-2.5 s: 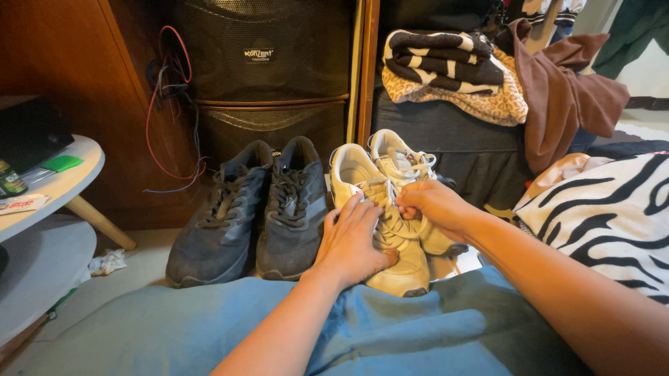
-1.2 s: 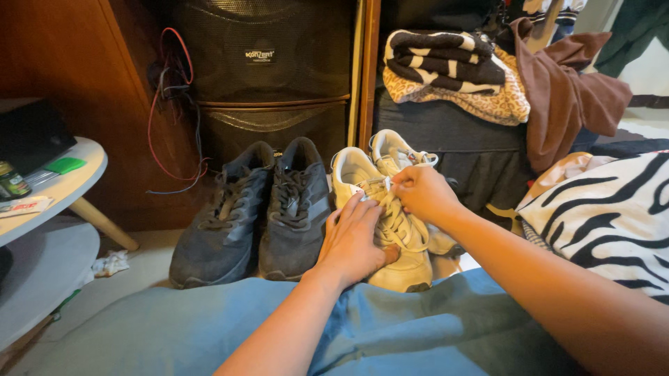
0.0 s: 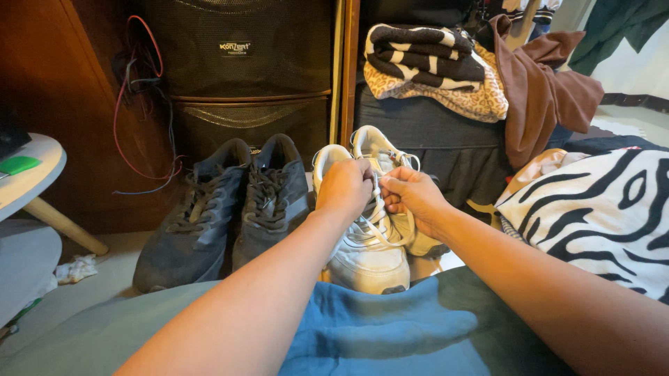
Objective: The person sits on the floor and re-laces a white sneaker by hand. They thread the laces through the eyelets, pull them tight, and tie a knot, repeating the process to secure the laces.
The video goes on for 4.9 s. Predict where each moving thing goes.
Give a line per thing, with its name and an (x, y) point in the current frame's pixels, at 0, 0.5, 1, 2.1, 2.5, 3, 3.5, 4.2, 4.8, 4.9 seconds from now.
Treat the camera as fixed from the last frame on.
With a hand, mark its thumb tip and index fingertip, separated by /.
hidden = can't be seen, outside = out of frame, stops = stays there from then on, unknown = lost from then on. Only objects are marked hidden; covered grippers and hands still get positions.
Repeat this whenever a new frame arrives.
white shoelace: (376, 213) (375, 213) (375, 216) (359, 220) (355, 233) (352, 228) (362, 231) (357, 225) stops
left hand: (368, 180)/(370, 178) (378, 170)/(372, 188) (368, 180)/(366, 186) (331, 212)/(330, 191) (335, 216)/(332, 197) (345, 221)/(340, 195) (346, 217)/(337, 188) (329, 220)/(340, 206) (330, 217)/(332, 204) (329, 215)/(332, 205)
right hand: (384, 179)/(384, 183) (385, 179)/(384, 181) (398, 179)/(397, 178) (387, 201)/(378, 188) (351, 205)/(358, 201) (351, 202)/(358, 202) (349, 205)/(353, 203) (361, 204)/(355, 199) (356, 214)/(356, 209) (356, 212)/(357, 210)

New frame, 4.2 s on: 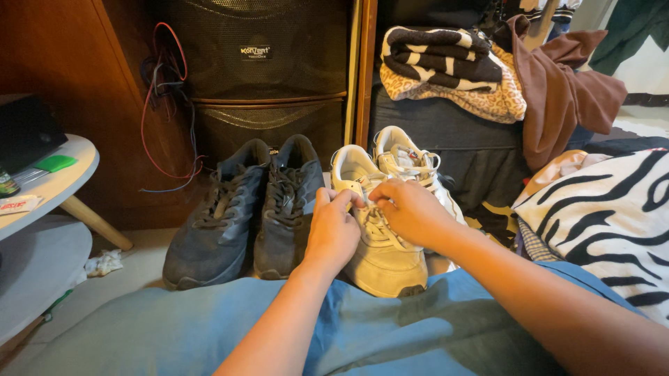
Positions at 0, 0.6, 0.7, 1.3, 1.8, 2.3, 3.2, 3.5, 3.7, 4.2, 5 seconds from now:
white shoelace: (377, 222) (374, 227) (375, 226) (391, 206) (377, 218) (377, 218) (380, 228) (380, 226) (380, 222) (380, 224) (376, 228)
left hand: (347, 220)/(357, 207) (347, 217)/(350, 205) (346, 215)/(349, 205) (347, 217)/(350, 204) (345, 218)/(350, 204) (359, 219)/(348, 200) (362, 222)/(352, 200) (363, 221)/(352, 198) (364, 224)/(353, 198) (369, 223)/(356, 200) (361, 224)/(351, 196)
right hand: (378, 205)/(372, 200) (373, 215)/(373, 210) (373, 213)/(374, 211) (402, 157)/(403, 153) (379, 148)/(374, 133) (361, 203)/(369, 196) (369, 204)/(371, 190) (366, 206)/(369, 193) (365, 202)/(365, 191) (366, 199)/(371, 206) (358, 215)/(363, 218)

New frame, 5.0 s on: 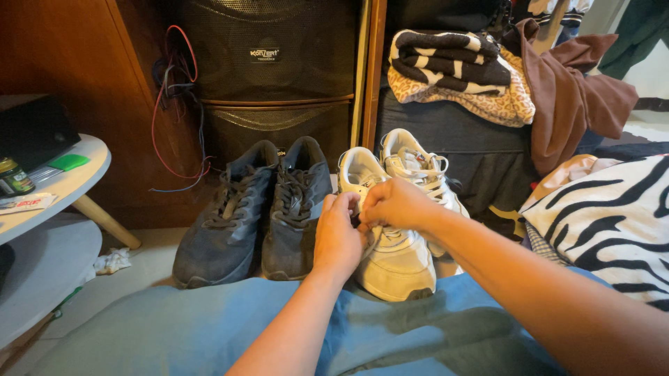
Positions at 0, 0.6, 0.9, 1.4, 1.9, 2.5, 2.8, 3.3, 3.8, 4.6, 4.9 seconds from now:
white shoelace: (385, 231) (384, 235) (383, 235) (370, 231) (378, 218) (368, 213) (362, 207) (354, 195) (371, 199) (371, 192) (368, 190)
left hand: (366, 225)/(357, 197) (369, 225)/(358, 201) (367, 224)/(357, 198) (365, 221)/(354, 197) (361, 209)/(363, 203) (355, 203)/(349, 208) (343, 203)/(343, 203) (313, 171)/(309, 176) (351, 203)/(353, 199) (342, 190)/(356, 185) (325, 167)/(341, 162)
right hand: (364, 216)/(368, 219) (366, 210)/(374, 222) (369, 208)/(370, 219) (371, 244)/(374, 252) (403, 214)/(397, 203) (383, 241)/(373, 232) (375, 248)/(364, 223) stops

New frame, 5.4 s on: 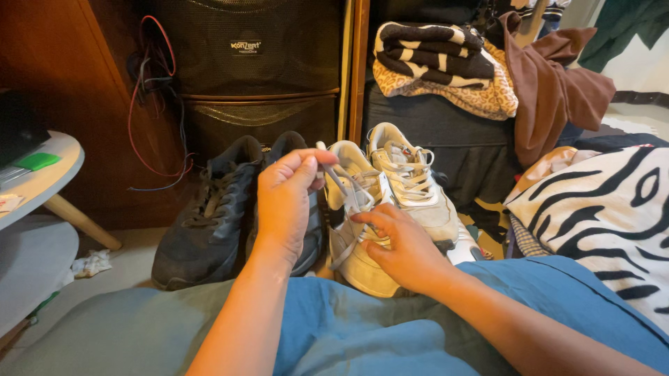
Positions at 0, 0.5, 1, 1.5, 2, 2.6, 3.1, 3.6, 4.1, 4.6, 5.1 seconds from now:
white shoelace: (344, 189) (340, 215) (349, 211) (343, 227) (337, 237) (321, 256) (330, 258) (328, 258) (329, 253) (326, 247) (333, 251)
left hand: (313, 157)/(334, 159) (319, 197)/(325, 192) (344, 203)/(337, 214) (307, 188)/(288, 171) (335, 203)/(331, 210) (323, 199)/(325, 207) (330, 206)/(329, 213) (329, 207)/(328, 214) (331, 211)/(329, 214) (329, 202)/(327, 210) (334, 206)/(336, 211)
right hand: (365, 245)/(353, 220) (372, 233)/(355, 227) (375, 216)/(365, 195) (366, 217)/(350, 208) (358, 225)/(351, 210) (339, 249)/(333, 232) (337, 206)/(344, 201) (333, 202)/(338, 196) (339, 199)/(338, 202) (347, 196)/(348, 188) (346, 194)/(344, 200)

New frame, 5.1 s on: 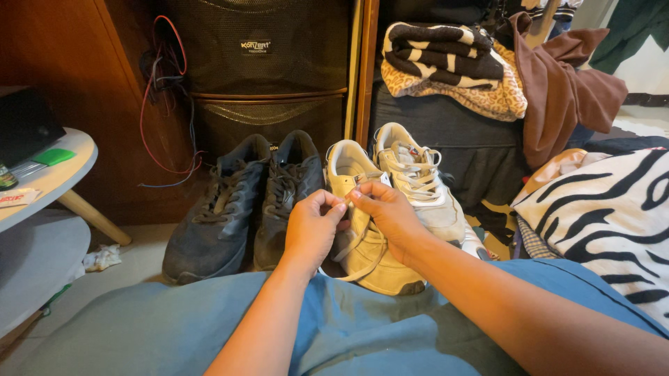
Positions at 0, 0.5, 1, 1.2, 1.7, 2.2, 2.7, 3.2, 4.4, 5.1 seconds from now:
white shoelace: (342, 250) (349, 241) (356, 235) (360, 232) (377, 222) (376, 223) (376, 224) (375, 225) (328, 194) (316, 221)
left hand: (344, 206)/(345, 210) (330, 201)/(329, 206) (339, 216)/(328, 221) (339, 220)/(343, 212) (356, 224)/(363, 203) (360, 228)/(367, 207) (367, 225)/(366, 212) (381, 209)/(375, 215) (285, 172)/(298, 180) (383, 227)/(390, 215)
right hand: (355, 194)/(353, 199) (390, 196)/(383, 185) (389, 203)/(385, 190) (386, 206)/(387, 199) (397, 204)/(397, 204) (394, 191)/(397, 201) (396, 195)/(396, 208) (391, 199)/(399, 204) (397, 196)/(399, 206) (395, 195)/(398, 204)

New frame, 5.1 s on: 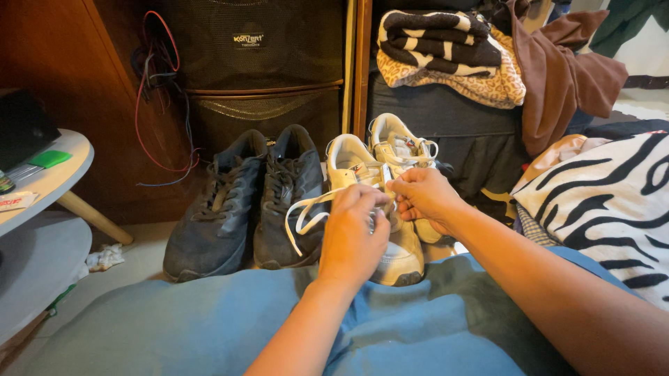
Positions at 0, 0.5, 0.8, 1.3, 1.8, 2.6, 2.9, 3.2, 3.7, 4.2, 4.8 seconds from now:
white shoelace: (311, 211) (311, 208) (311, 205) (312, 203) (314, 196) (324, 190) (323, 189) (326, 188) (326, 190) (328, 191) (330, 194)
left hand: (379, 215)/(386, 203) (383, 197)/(376, 188) (383, 186)/(380, 187) (383, 187)/(376, 191) (380, 184)/(375, 191) (406, 225)/(369, 174) (401, 223)/(368, 176) (397, 221)/(367, 180) (397, 227)/(367, 183) (399, 237)/(373, 192) (404, 243)/(376, 199)
right hand: (391, 183)/(395, 191) (390, 184)/(394, 195) (390, 184)/(391, 195) (392, 187)/(394, 198) (393, 212)/(404, 212) (392, 186)/(398, 199) (396, 195)/(405, 206) (397, 207)/(403, 212) (393, 194)/(401, 203) (390, 183)/(394, 193) (395, 184)/(398, 196)

